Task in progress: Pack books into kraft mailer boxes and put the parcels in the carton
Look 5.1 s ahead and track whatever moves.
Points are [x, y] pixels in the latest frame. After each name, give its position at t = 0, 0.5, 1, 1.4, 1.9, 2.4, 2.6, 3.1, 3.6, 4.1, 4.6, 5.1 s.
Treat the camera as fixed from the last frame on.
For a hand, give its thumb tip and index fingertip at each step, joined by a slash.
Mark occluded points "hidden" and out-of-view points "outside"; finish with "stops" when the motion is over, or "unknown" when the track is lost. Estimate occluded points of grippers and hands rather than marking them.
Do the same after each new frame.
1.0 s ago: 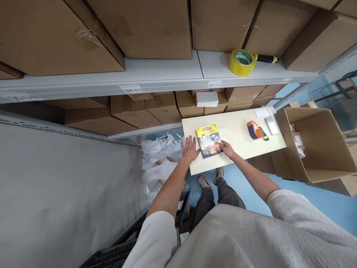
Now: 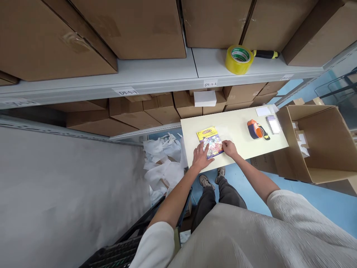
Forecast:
yellow and purple picture book: [211, 142] [210, 142] [207, 142] [208, 141] [209, 142] [222, 136] [228, 133] [217, 136] [211, 139] [212, 138] [225, 132] [210, 138]
translucent white wrapping sheet: [203, 146] [210, 144] [211, 138] [210, 139] [211, 139] [223, 135] [230, 132] [217, 135] [211, 139] [212, 138] [225, 133] [210, 139]
left hand: [212, 157]/[207, 144] [210, 157]/[206, 143] [209, 158]/[205, 143] [210, 153]/[212, 142] [212, 153]/[212, 144] [223, 145]/[225, 137] [228, 141]/[230, 135] [217, 138]/[216, 139] [203, 143]/[202, 141] [208, 145]/[205, 139] [221, 139]/[220, 136] [204, 143]/[202, 141]
right hand: [223, 144]/[222, 143] [228, 138]/[229, 134] [214, 144]/[211, 140] [217, 145]/[212, 143] [218, 145]/[218, 141] [228, 137]/[229, 135] [233, 135]/[235, 133] [221, 133]/[219, 136] [220, 140]/[219, 138] [221, 139]/[222, 135] [229, 130]/[229, 130] [220, 139]/[219, 138]

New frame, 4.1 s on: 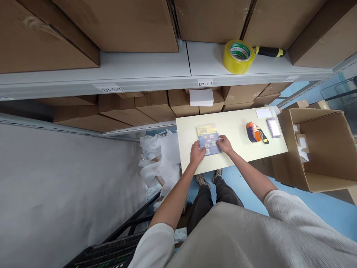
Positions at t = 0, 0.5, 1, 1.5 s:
yellow and purple picture book: [209, 140] [222, 134] [206, 140] [213, 136]
translucent white wrapping sheet: [209, 140] [221, 135] [206, 141] [211, 138]
left hand: [204, 147]/[200, 140] [217, 142]/[217, 138] [199, 145]/[198, 142] [210, 149]/[207, 140]
right hand: [217, 141]/[219, 137] [226, 133]/[226, 132] [217, 142]/[216, 140] [222, 142]/[221, 140]

